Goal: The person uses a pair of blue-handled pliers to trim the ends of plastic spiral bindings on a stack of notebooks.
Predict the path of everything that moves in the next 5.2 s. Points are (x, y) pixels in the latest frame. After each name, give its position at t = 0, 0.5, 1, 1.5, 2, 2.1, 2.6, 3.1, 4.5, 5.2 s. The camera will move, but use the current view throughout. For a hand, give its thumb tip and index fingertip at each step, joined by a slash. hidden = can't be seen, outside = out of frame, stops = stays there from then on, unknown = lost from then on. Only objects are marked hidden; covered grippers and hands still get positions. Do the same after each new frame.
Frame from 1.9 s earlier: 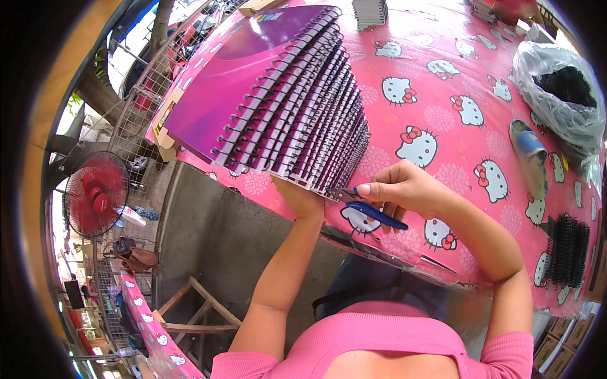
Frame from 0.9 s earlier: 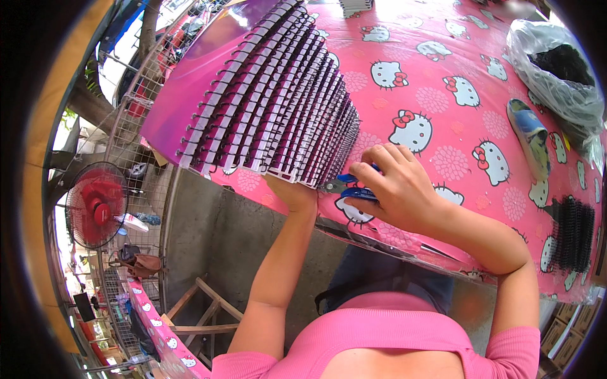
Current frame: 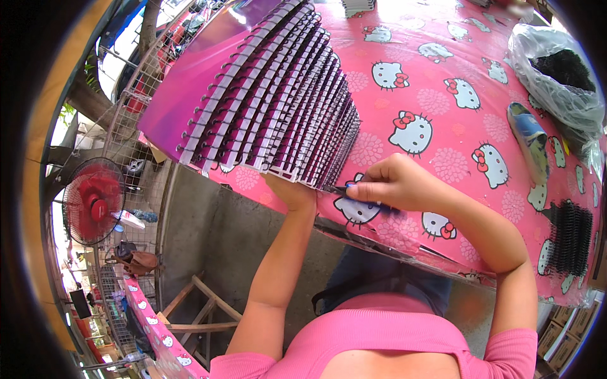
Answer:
blue-handled pliers: (353, 193) (353, 189) (358, 190) (358, 190) (360, 199) (357, 192) (360, 196) (355, 190) (397, 193) (356, 194)
stack of purple spiral notebooks: (264, 98) (263, 96) (264, 97) (265, 100) (265, 100) (264, 102) (265, 101) (268, 99) (277, 90) (283, 92)
left hand: (279, 152)/(274, 140) (288, 152)/(279, 142) (278, 154)/(275, 140) (283, 153)/(274, 142) (278, 153)/(271, 141) (275, 154)/(269, 141) (283, 153)/(270, 142) (274, 151)/(270, 137) (258, 133)/(272, 126) (265, 132)/(277, 116)
right hand: (353, 196)/(366, 190) (355, 202)/(363, 178) (361, 204)/(369, 173) (358, 203)/(367, 176) (349, 194)/(368, 193) (356, 203)/(369, 181) (352, 194)/(372, 192) (361, 202)/(365, 177) (399, 209)/(406, 186) (359, 207)/(368, 183)

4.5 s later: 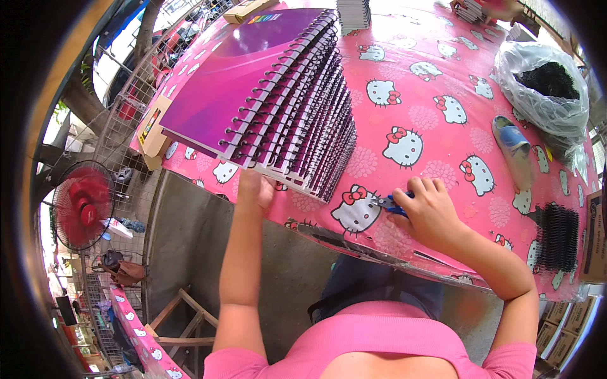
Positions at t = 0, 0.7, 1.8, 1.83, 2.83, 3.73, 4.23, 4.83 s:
blue-handled pliers: (390, 203) (352, 204) (391, 198) (391, 201) (399, 205) stops
stack of purple spiral notebooks: (275, 104) (280, 106) (281, 103) (281, 105) (336, 94) (329, 90) (311, 96) (299, 91)
left hand: (255, 145)/(268, 139) (262, 144)/(273, 130) (263, 147)/(279, 134) (263, 147)/(281, 134) (256, 146)/(267, 134) (308, 177)/(321, 160) (238, 122)/(259, 101) (230, 131)/(247, 97)
right hand: (392, 218)/(398, 196) (353, 217)/(361, 194) (382, 218)/(398, 184) (378, 216)/(394, 179) (385, 124)/(368, 140) (361, 93)/(345, 105) (396, 43)/(383, 83) (395, 28)/(384, 71)

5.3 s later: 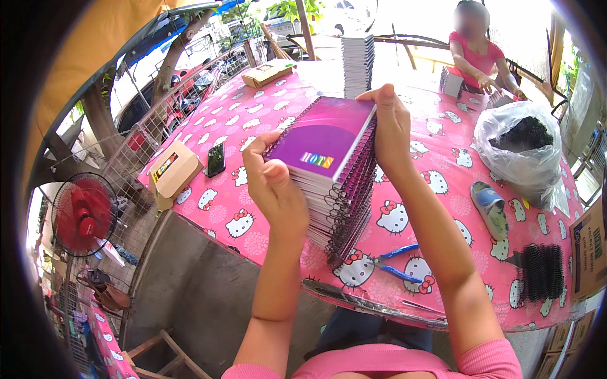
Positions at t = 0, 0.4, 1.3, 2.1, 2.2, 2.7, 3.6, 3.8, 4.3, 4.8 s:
blue-handled pliers: (392, 262) (392, 262) (392, 199) (383, 204) (382, 204) (383, 201) (381, 210) (380, 219) (381, 224) (382, 224)
bunch of black spiral offcuts: hidden hidden hidden hidden hidden hidden (309, 232) (296, 234) (297, 237) (305, 237)
left hand: (266, 164)/(264, 136) (304, 222)/(265, 185) (337, 207)/(326, 197) (337, 212)/(319, 207) (337, 212)/(319, 207) (330, 211)/(311, 204) (337, 212)/(320, 206) (328, 216)/(309, 207) (327, 221)/(308, 210) (331, 225)/(311, 211)
right hand: (392, 84)/(364, 105) (396, 269)/(408, 230) (380, 220)/(388, 176) (371, 220)/(408, 185) (370, 221)/(407, 184) (369, 223)/(408, 204) (365, 223)/(405, 203) (369, 237)/(407, 218) stops

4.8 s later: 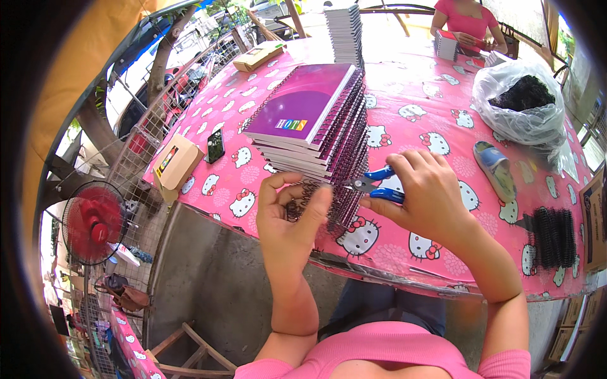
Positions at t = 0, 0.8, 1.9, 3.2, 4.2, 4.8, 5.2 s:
blue-handled pliers: (375, 184) (374, 195) (365, 196) (368, 203) (368, 211) (369, 205) (374, 207)
bunch of black spiral offcuts: (297, 204) (298, 207) (303, 207) (314, 212) (316, 219) (313, 217) (310, 218)
left hand: (321, 190)/(301, 178) (322, 195)/(301, 185) (323, 196)/(303, 183) (336, 206)/(312, 190) (338, 217)/(316, 199) (332, 211)/(312, 200) (333, 213)/(309, 200)
right hand: (363, 199)/(399, 177) (366, 211)/(395, 187) (357, 210)/(389, 193) (362, 219)/(390, 199) (360, 224)/(390, 211) (363, 222)/(387, 198) (367, 217)/(392, 196)

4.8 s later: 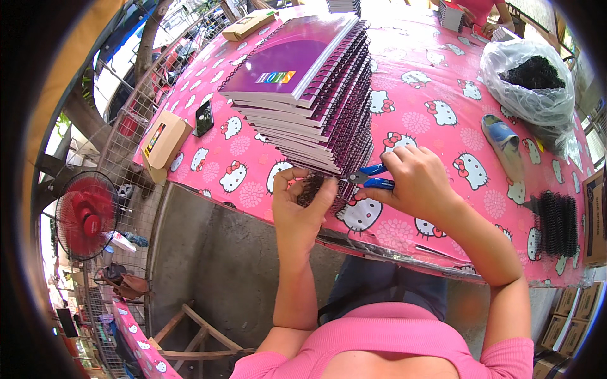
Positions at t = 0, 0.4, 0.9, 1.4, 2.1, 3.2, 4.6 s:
blue-handled pliers: (371, 177) (377, 179) (375, 183) (374, 186) (366, 188) (366, 194) (369, 201)
bunch of black spiral offcuts: (309, 190) (306, 192) (299, 195) (308, 197) (316, 197) (312, 197) (325, 205)
left hand: (330, 183)/(307, 172) (331, 186)/(304, 172) (323, 189)/(304, 178) (330, 193)/(310, 181) (333, 196)/(313, 180) (332, 195)/(312, 184) (341, 205)/(320, 192)
right hand: (364, 196)/(391, 170) (369, 190)/(397, 167) (366, 194)/(394, 173) (364, 197)/(394, 177) (362, 203)/(386, 180) (362, 207)/(388, 193) (366, 214)/(391, 199)

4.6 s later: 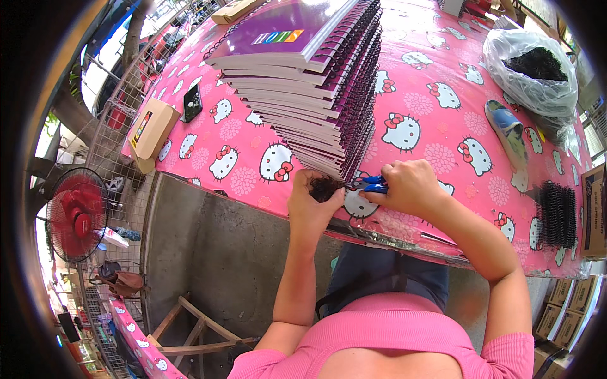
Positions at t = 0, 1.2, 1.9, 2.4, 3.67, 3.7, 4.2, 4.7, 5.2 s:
blue-handled pliers: (370, 185) (365, 184) (473, 154) (465, 151) (457, 153) (458, 152) (462, 151) (466, 150) (456, 149)
bunch of black spiral offcuts: (323, 189) (330, 197) (399, 193) (454, 78) hidden hidden hidden hidden hidden
left hand: (341, 190)/(318, 176) (346, 197)/(327, 182) (407, 193)/(403, 177) (473, 78)/(459, 72) (490, 65)/(487, 59) (489, 65)/(486, 60) (507, 55)/(498, 38) (552, 96)/(532, 62) outside
right hand: (368, 199)/(394, 183) (369, 198)/(389, 175) (472, 137)/(452, 153) (467, 135)/(448, 150) (459, 137)/(442, 153) (459, 137)/(442, 153) (461, 137)/(442, 152) (470, 134)/(452, 149) (458, 152)/(448, 149)

